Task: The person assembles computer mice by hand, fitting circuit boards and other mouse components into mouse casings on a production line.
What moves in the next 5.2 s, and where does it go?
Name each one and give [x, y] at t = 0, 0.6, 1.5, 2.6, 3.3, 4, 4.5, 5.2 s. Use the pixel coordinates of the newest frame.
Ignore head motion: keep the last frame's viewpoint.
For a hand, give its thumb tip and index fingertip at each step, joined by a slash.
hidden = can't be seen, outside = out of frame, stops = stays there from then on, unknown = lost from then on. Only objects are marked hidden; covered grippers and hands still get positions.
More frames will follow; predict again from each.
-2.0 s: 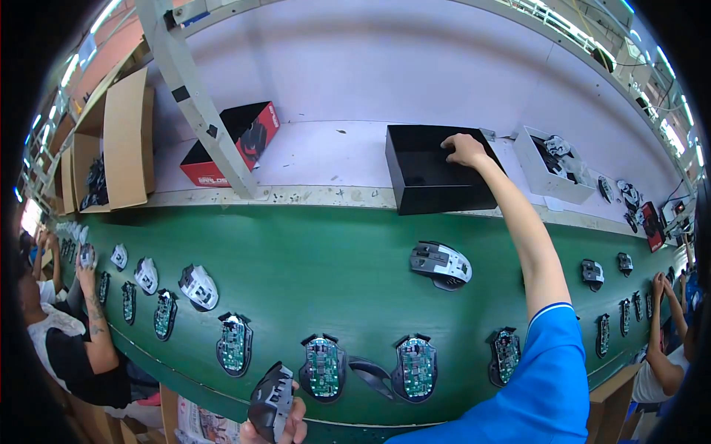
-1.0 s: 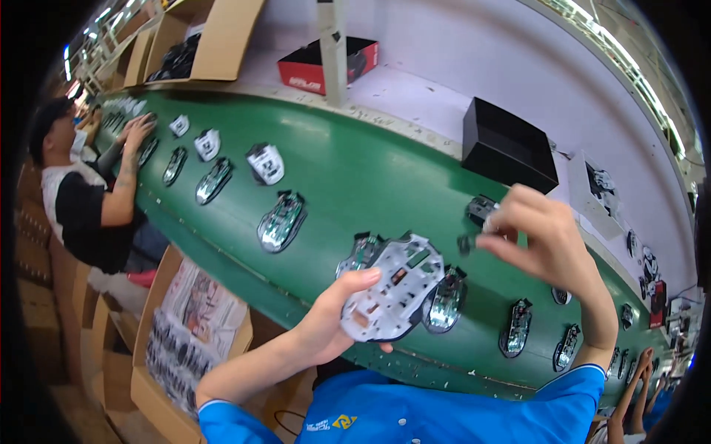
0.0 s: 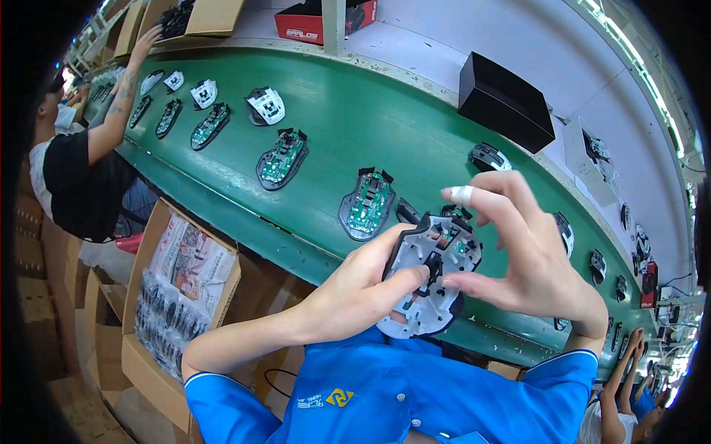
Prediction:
white and black mouse top shell: [429, 277] [425, 260] [405, 240] [394, 235] [382, 218] [396, 213] [402, 210] [396, 206]
small black plastic insert: [432, 270] [423, 246] [405, 227] [395, 223] [380, 211] [389, 205] [394, 204] [387, 197]
left hand: [422, 270]/[433, 239] [416, 255]/[417, 224] [394, 232]/[393, 202] [382, 229]/[380, 199] [367, 211]/[362, 182] [375, 221]/[372, 170] [370, 229]/[364, 178] [361, 222]/[357, 176]
right hand: [456, 271]/[455, 201] [438, 258]/[438, 189] [415, 240]/[415, 175] [403, 234]/[398, 183] [387, 243]/[407, 162] [390, 223]/[417, 151] [391, 225]/[421, 151] [379, 223]/[412, 157]

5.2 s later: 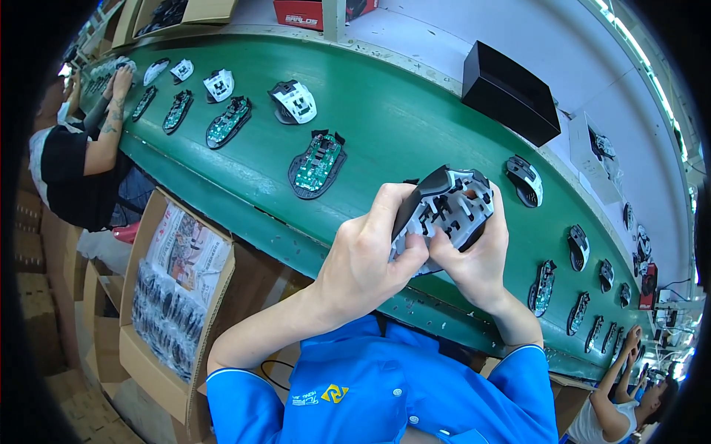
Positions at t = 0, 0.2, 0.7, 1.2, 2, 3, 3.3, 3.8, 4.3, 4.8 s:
white and black mouse top shell: [442, 216] [432, 206] [436, 121] [457, 138] stops
white and black mouse top shell: [292, 101] [292, 101] [295, 101] [318, 86] [413, 186] [428, 245] [426, 245] [426, 248] [433, 269] [424, 248]
curved black mouse side panel: hidden hidden [455, 248] [446, 236] [479, 242] [453, 280] [451, 282] [444, 282] [461, 308] [434, 292]
small black plastic insert: [438, 211] [431, 194] hidden hidden hidden hidden hidden hidden hidden hidden
left hand: [417, 233]/[413, 192] [413, 234]/[384, 165] [303, 108]/[265, 85] [321, 107]/[295, 78] [430, 209]/[405, 157] [413, 315]/[406, 203] [407, 312]/[405, 200] [409, 312]/[409, 203] [409, 330]/[414, 220] [413, 313]/[413, 198]
right hand: [428, 233]/[458, 173] [440, 210]/[449, 154] [451, 139]/[441, 110] [448, 244]/[449, 217] [523, 216]/[515, 205] [470, 270]/[498, 245] [468, 276]/[498, 244] [466, 275]/[484, 207] [493, 307]/[439, 184] [459, 310]/[445, 176]

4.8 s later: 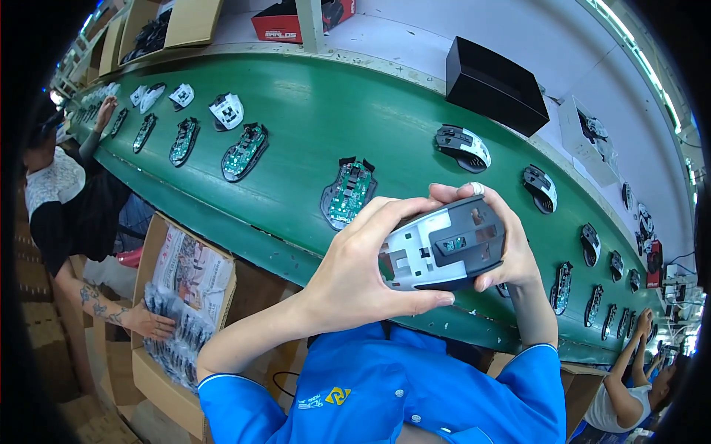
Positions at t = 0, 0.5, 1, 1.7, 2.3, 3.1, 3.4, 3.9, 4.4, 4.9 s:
white and black mouse top shell: [441, 246] [427, 231] [274, 201] [259, 188] [302, 199] [384, 268] [381, 265] [373, 273] [369, 273] [363, 255]
curved black mouse side panel: [453, 284] [440, 269] [265, 220] [240, 199] hidden hidden hidden hidden hidden hidden
small black plastic insert: hidden hidden hidden [474, 78] [422, 93] [391, 251] [385, 259] [378, 271] [374, 269] [375, 239]
left hand: [438, 305]/[428, 203] [425, 280]/[415, 218] [239, 212]/[282, 194] [221, 189]/[265, 181] [252, 179]/[323, 191] [376, 253]/[392, 228] [377, 263]/[386, 232] [366, 255]/[388, 228] [368, 263]/[391, 229] [361, 247]/[374, 219]
right hand: [478, 296]/[453, 181] [454, 283]/[436, 186] [503, 96]/[501, 83] [475, 71]/[473, 73] [444, 86]/[442, 92] [429, 268]/[408, 251] [413, 264]/[403, 204] [410, 260]/[397, 234] [423, 272]/[404, 256] [399, 253]/[389, 196]

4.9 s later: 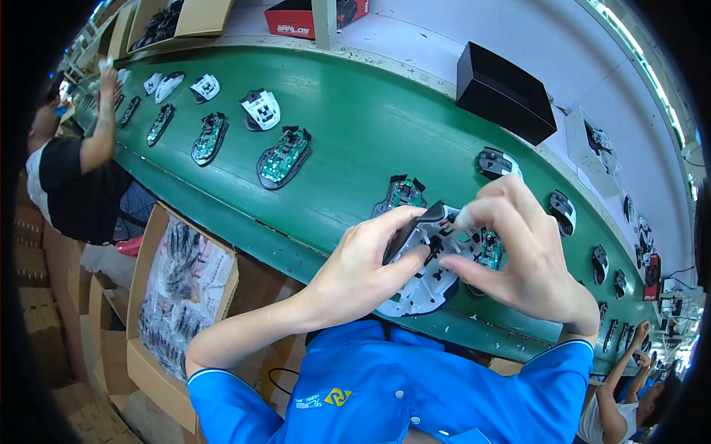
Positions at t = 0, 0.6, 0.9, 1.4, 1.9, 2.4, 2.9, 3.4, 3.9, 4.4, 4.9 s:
white and black mouse top shell: [424, 262] [421, 238] [404, 217] [405, 207] [418, 194] [421, 194] [411, 186] [391, 89] [370, 116] stops
small black plastic insert: [433, 248] [423, 225] [408, 213] [405, 197] [413, 189] [413, 191] [404, 182] hidden hidden hidden hidden
left hand: [423, 254]/[431, 228] [413, 224]/[412, 196] [398, 206]/[394, 187] [390, 200]/[388, 161] [389, 212]/[385, 150] [386, 215]/[384, 147] [378, 206]/[373, 147] [239, 171]/[206, 123] [231, 141]/[215, 110] [268, 100]/[240, 82] [263, 72]/[252, 66]
right hand: [460, 261]/[463, 211] [437, 246]/[445, 161] [413, 256]/[445, 150] [405, 222]/[424, 149] [408, 212]/[433, 146] [404, 214]/[430, 150] [397, 203]/[423, 144] [404, 98]/[395, 74] [588, 119]/[598, 96] [494, 438]/outside [481, 425]/[495, 422]

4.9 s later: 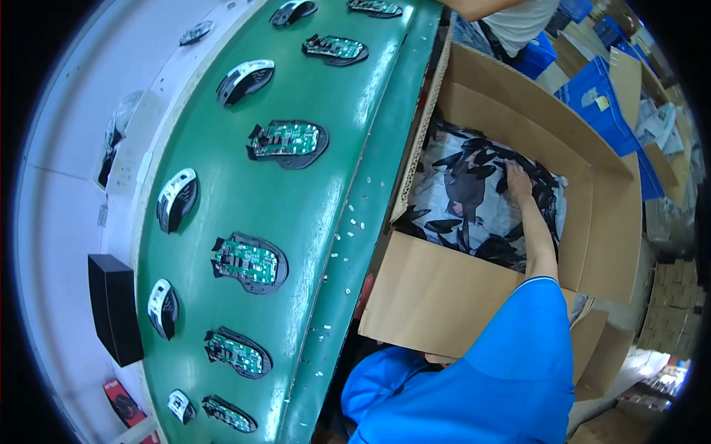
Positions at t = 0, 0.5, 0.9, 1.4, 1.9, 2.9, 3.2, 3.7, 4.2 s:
curved black mouse side panel: hidden hidden [553, 142] [199, 427] outside outside outside stops
bunch of black mouse side panels: hidden hidden [553, 142] [199, 426] outside outside stops
left hand: outside [167, 442]/[159, 436] outside outside outside outside outside outside outside
right hand: [512, 186]/[511, 165] [508, 186]/[507, 174] [541, 145]/[539, 149] [211, 423]/[195, 425] outside outside outside outside outside

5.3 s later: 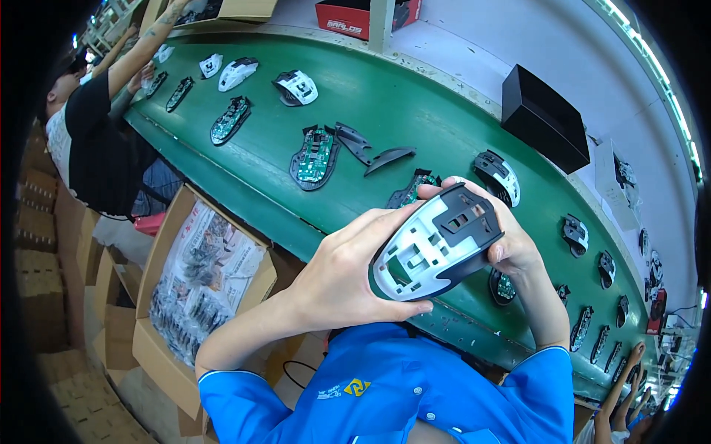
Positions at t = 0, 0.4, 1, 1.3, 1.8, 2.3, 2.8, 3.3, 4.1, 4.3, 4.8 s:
white and black mouse top shell: [434, 243] [430, 246] [404, 209] [337, 171] [326, 154] [334, 145] [331, 150] [383, 152] [371, 144] [407, 159] [431, 200]
curved black mouse side panel: [462, 273] [453, 278] [411, 241] [326, 184] [312, 161] [321, 149] [315, 156] hidden hidden hidden hidden
small black plastic insert: hidden hidden hidden hidden hidden hidden hidden hidden [541, 93] [522, 105] [483, 187]
left hand: [420, 307]/[419, 204] [403, 306]/[406, 210] [399, 241]/[386, 194] [309, 165]/[339, 171] [300, 141]/[330, 156] [307, 128]/[339, 145] [290, 130]/[339, 150] [347, 119]/[393, 144] [340, 112]/[392, 142] [385, 135]/[420, 161] [422, 171]/[454, 205]
right hand: [500, 259]/[434, 176] [483, 272]/[432, 183] [500, 240]/[480, 169] [554, 145]/[553, 130] [541, 142]/[537, 138] [560, 171]/[558, 161] [551, 169]/[550, 158] [500, 124]/[496, 117] [540, 96]/[539, 100] [529, 109]/[517, 86] [490, 189]/[480, 170]

